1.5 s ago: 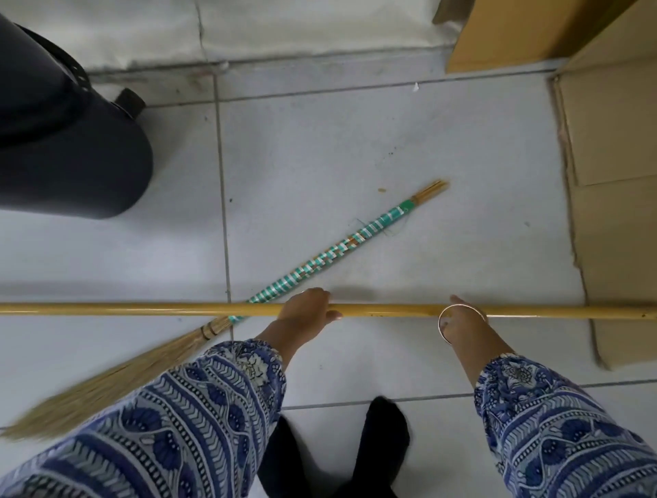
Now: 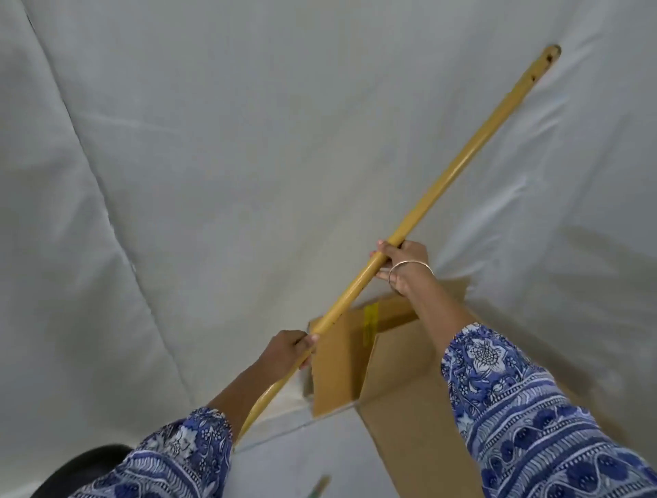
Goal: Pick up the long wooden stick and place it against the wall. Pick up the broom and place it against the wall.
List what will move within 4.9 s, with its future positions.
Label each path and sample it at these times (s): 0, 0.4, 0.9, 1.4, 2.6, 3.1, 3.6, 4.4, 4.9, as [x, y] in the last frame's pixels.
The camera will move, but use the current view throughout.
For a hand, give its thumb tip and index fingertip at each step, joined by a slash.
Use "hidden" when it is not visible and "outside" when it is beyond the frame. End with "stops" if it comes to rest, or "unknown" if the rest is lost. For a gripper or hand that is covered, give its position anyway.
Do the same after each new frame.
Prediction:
mop with long yellow wooden handle: [334, 313] [428, 218] [514, 162] [475, 175] [445, 192] [440, 191] [325, 450] stops
left hand: [320, 332]/[314, 357] [430, 218]/[429, 243] [506, 174]/[508, 193] [468, 192]/[472, 201] [438, 200]/[441, 206] [435, 196]/[422, 204] [363, 237]/[350, 247] [112, 497]/outside outside
right hand: [377, 241]/[381, 243] [488, 76]/[487, 78] [545, 49]/[544, 55] [481, 111]/[486, 111] [444, 129]/[444, 130] [444, 127]/[440, 126] [402, 137]/[406, 124] [217, 382]/[224, 368] outside

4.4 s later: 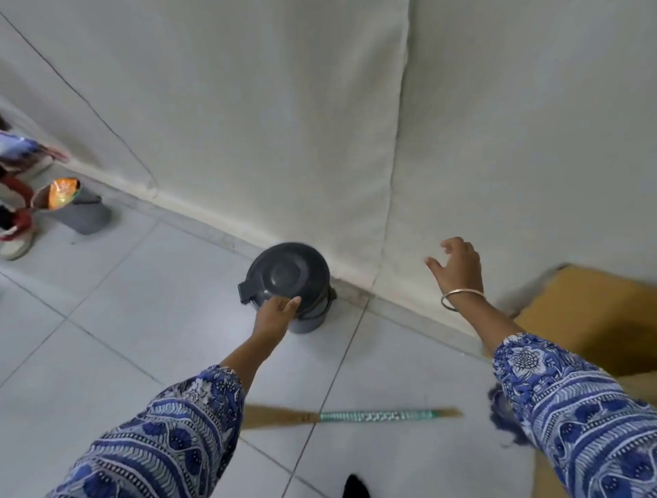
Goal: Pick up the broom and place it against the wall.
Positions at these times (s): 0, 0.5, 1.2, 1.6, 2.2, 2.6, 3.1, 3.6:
grass broom with green wrapped handle: [323, 417] [323, 417] [336, 404] [392, 369] outside outside outside outside
left hand: [294, 302]/[292, 319] [321, 397]/[316, 398] [337, 406]/[343, 399] [396, 377]/[396, 368] outside outside outside outside
right hand: [419, 268]/[433, 257] [371, 388]/[382, 389] [393, 392]/[400, 399] [467, 331]/[476, 339] outside outside outside outside

